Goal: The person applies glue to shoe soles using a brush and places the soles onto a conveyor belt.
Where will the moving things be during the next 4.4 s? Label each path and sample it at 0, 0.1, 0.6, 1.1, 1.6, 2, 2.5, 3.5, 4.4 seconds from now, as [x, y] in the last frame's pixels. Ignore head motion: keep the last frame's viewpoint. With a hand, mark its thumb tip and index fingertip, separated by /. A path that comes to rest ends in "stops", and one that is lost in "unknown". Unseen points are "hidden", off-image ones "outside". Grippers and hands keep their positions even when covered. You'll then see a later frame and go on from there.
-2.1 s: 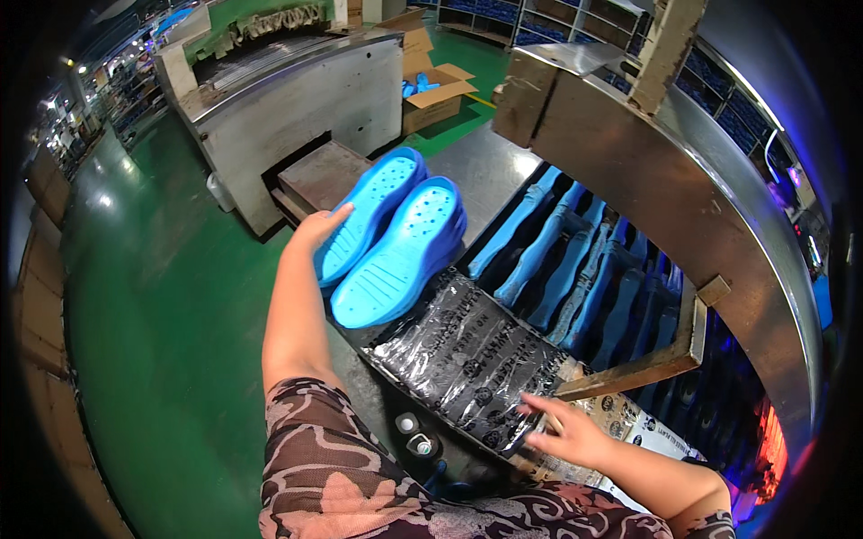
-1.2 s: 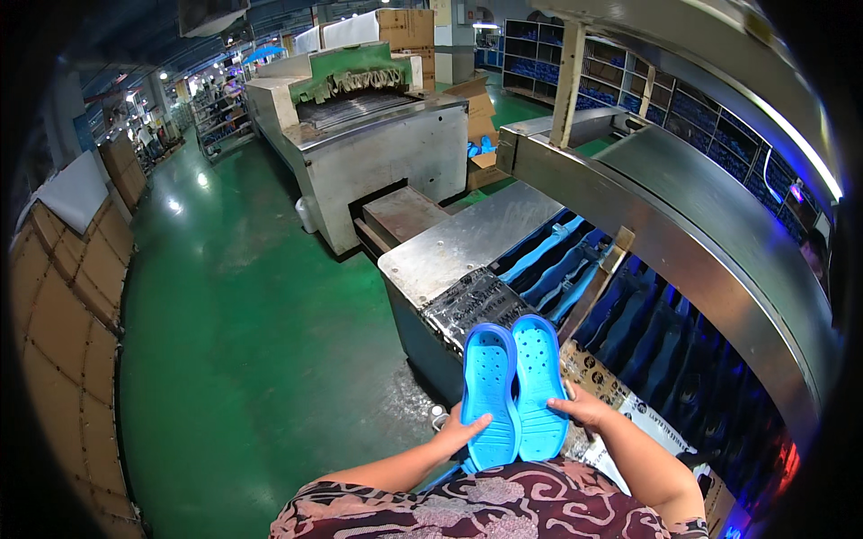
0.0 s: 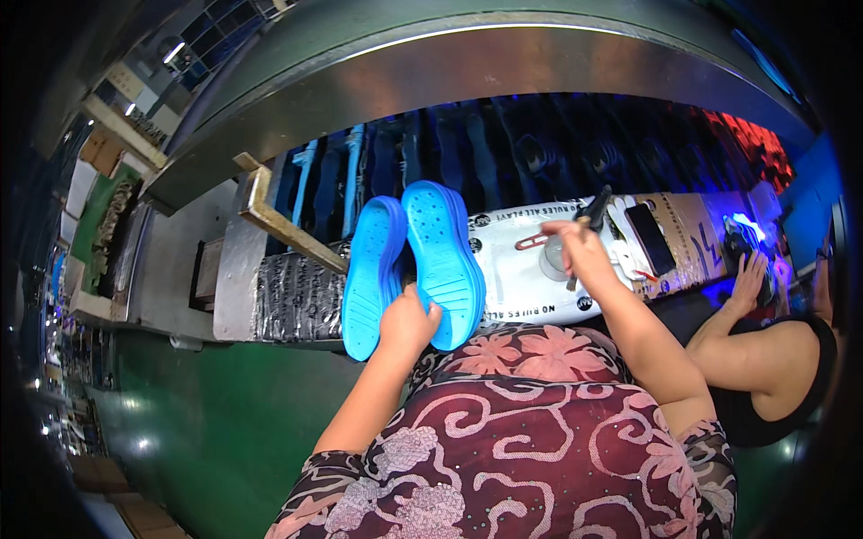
wooden-handled glue brush: [577, 259] [602, 256] [614, 268] [592, 291] [592, 290] [588, 290] [573, 302] [624, 294] [671, 313]
blue shoe sole: [444, 264] [445, 264] [441, 274] [409, 187] [423, 180] [410, 191] [386, 210] [388, 166] hidden
left hand: [432, 305]/[416, 287] [429, 301]/[414, 290] [428, 323]/[436, 305] [467, 276]/[440, 238] [477, 278]/[452, 238] [479, 287]/[454, 250] [483, 287]/[463, 257] [469, 259]/[444, 210] [677, 137]/[669, 140]
right hand: [563, 232]/[547, 237] [599, 227]/[576, 228] [622, 250]/[605, 262] [580, 278]/[569, 288] [570, 277]/[571, 286] [569, 277]/[569, 285] [546, 293]/[554, 298] [615, 269]/[603, 288] [679, 291]/[660, 304]

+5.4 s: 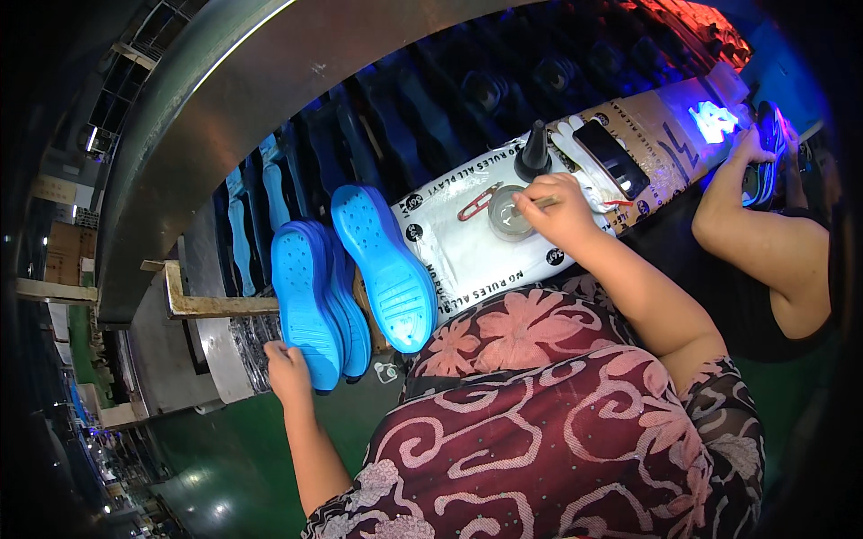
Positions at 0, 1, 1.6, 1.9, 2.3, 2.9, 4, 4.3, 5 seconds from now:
wooden-handled glue brush: [537, 205] [531, 279] [536, 270] [532, 279] [541, 277] [543, 270] [656, 234] [621, 230] [588, 197]
blue shoe sole: [303, 307] [313, 206] [305, 207] [302, 209] [283, 216] [298, 209] hidden hidden hidden
left hand: [286, 348]/[280, 345] [417, 301]/[374, 267] [420, 301]/[385, 272] [427, 300]/[395, 274] [430, 296]/[394, 273] [432, 290]/[401, 268] [685, 31]/[673, 35] [366, 274]/[350, 253] [386, 309]/[375, 302]
right hand: [522, 193]/[531, 200] [497, 273]/[508, 281] [498, 266]/[509, 269] [497, 278]/[511, 279] [504, 268]/[518, 277] [510, 260]/[524, 265] [652, 211]/[636, 228] [612, 211]/[596, 229] [568, 183]/[564, 197]

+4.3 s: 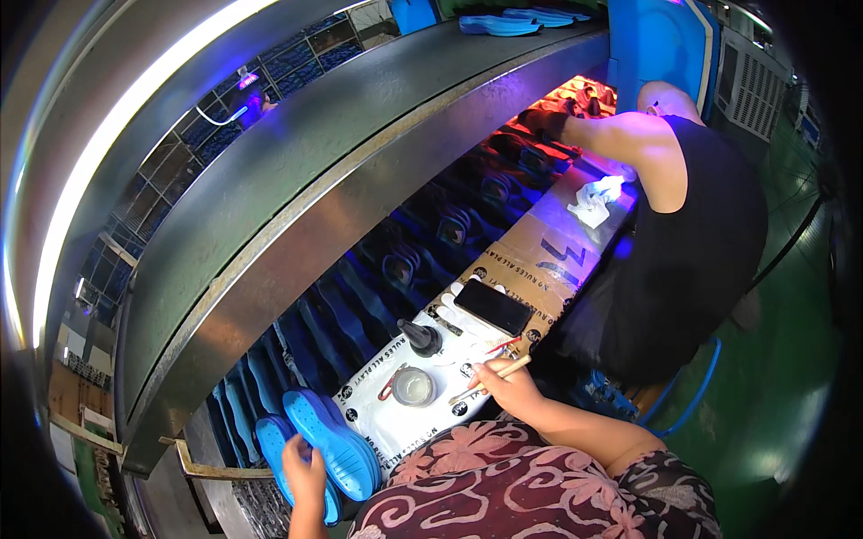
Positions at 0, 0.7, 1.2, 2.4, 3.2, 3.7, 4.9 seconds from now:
wooden-handled glue brush: [491, 379] [455, 365] [436, 363] [395, 435] [400, 434] [398, 434] [500, 373]
blue shoe sole: [332, 443] [336, 439] [331, 446] [260, 398] [250, 413] [242, 458] [463, 53]
left hand: [319, 451]/[304, 439] [348, 473]/[341, 469] [333, 480]/[328, 477] [354, 454]/[338, 442] [357, 452]/[345, 444] [355, 452]/[352, 446] [424, 102]/[428, 108]
right hand: [475, 369]/[471, 385] [434, 361]/[440, 369] [413, 364]/[423, 372] [372, 433]/[388, 436] [376, 436]/[390, 436] [374, 436]/[388, 438] [481, 364]/[489, 375]

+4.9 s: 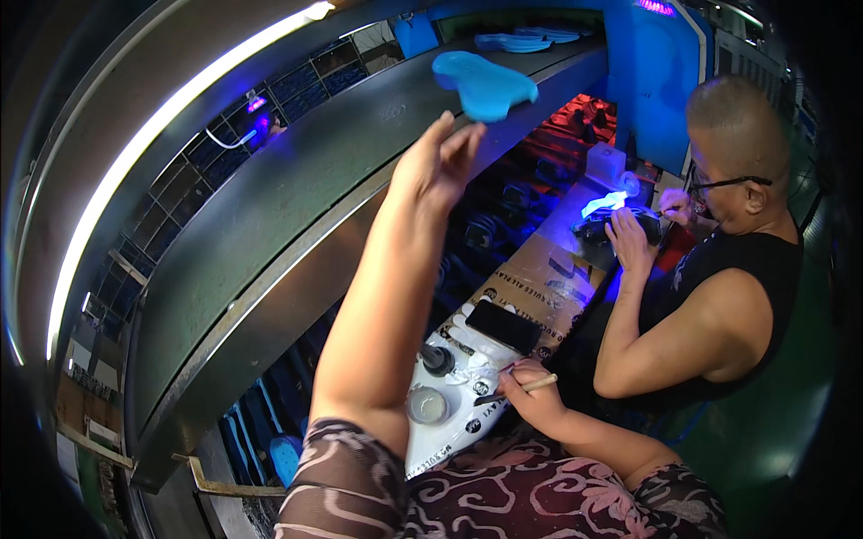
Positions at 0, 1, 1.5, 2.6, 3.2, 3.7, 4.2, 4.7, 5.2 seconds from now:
wooden-handled glue brush: [518, 389] [466, 413] [479, 406] [434, 442] [428, 454] [429, 452] [429, 452] [468, 420] [529, 389]
blue shoe sole: [286, 458] [303, 485] [306, 482] [290, 440] [287, 443] [282, 447] [283, 451] [266, 429] [492, 82]
left hand: [448, 133]/[451, 137] [302, 506]/[284, 498] [316, 509]/[321, 500] [372, 473]/[346, 455] [375, 474]/[355, 460] [377, 472]/[358, 462] [380, 474]/[358, 464] [338, 473]/[315, 442] [464, 123]/[482, 135]
right hand: [500, 380]/[507, 391] [451, 406]/[453, 420] [467, 392]/[470, 410] [409, 439]/[424, 449] [407, 453]/[420, 452] [407, 451]/[422, 454] [408, 451]/[418, 454] [442, 415]/[454, 426] [514, 377]/[513, 390]

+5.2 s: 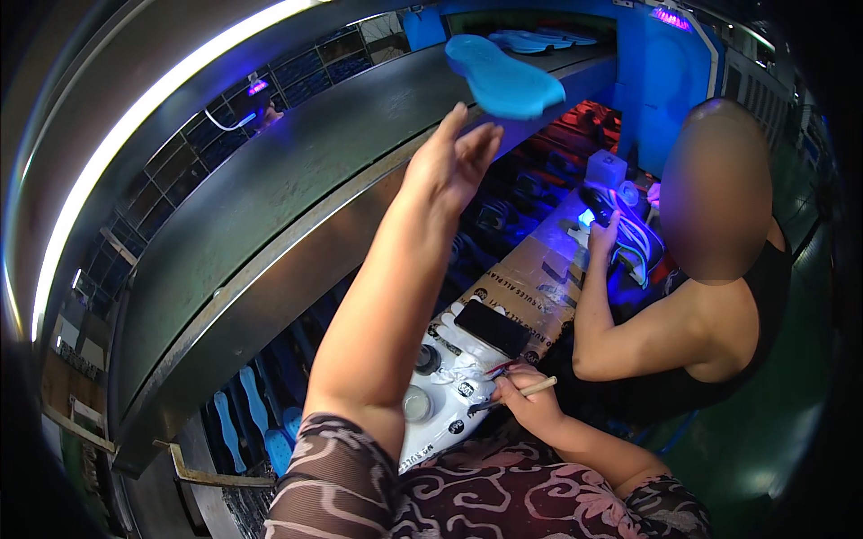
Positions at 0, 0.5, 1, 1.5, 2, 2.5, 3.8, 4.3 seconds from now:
wooden-handled glue brush: [515, 395] [506, 404] [458, 389] [451, 381] [454, 380] [412, 447] stops
blue shoe sole: [349, 478] [349, 478] [334, 454] [323, 459] [279, 451] [273, 424] [268, 447] [272, 452]
left hand: [468, 118]/[486, 132] [349, 414]/[338, 394] [339, 486]/[327, 484] [340, 484]/[347, 478] [349, 474]/[328, 462] [354, 459]/[333, 443] [359, 461]/[344, 451] [360, 459]/[346, 447]
right hand: [501, 382]/[499, 395] [496, 390]/[493, 406] [436, 386]/[442, 393] [424, 382]/[434, 387] [448, 364]/[447, 379] [389, 442]/[402, 448] stops

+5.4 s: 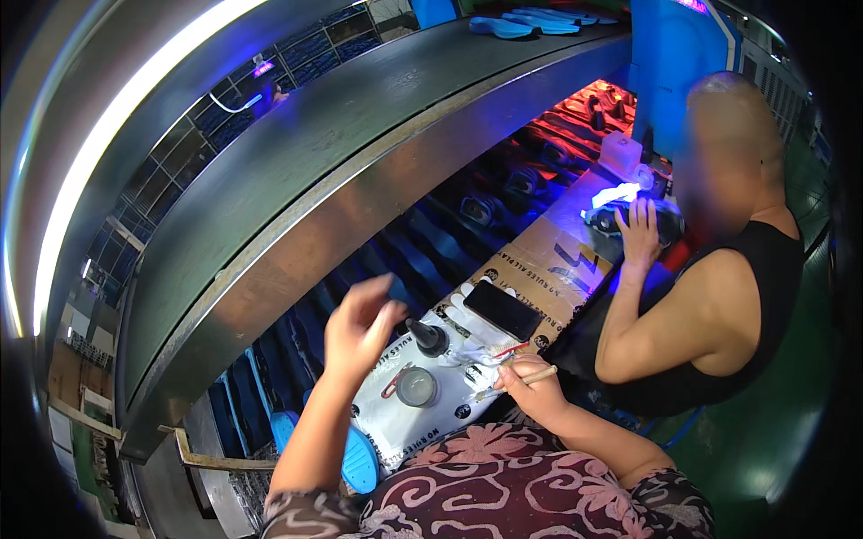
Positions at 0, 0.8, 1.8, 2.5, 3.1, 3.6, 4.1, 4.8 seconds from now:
wooden-handled glue brush: [518, 383] [464, 402] [404, 448] [407, 448] [406, 443] [463, 410] [525, 384] [461, 376]
blue shoe sole: [285, 431] [317, 463] [266, 429] [254, 434] [254, 438] [238, 424] [457, 27] hidden
blue shoe sole: [356, 458] [356, 458] hidden hidden hidden hidden hidden [347, 441]
left hand: [383, 311]/[381, 288] [318, 483]/[312, 482] [340, 466]/[313, 444] [346, 464]/[322, 448] [352, 465]/[327, 449] [307, 469]/[290, 433] [425, 77]/[470, 100] [356, 488]/[342, 482]
right hand: [499, 373]/[501, 385] [453, 389]/[456, 406] [380, 444]/[397, 446] [384, 446]/[399, 447] [384, 443]/[397, 445] [446, 397]/[449, 413] [510, 371]/[505, 387] [444, 369]/[448, 377]

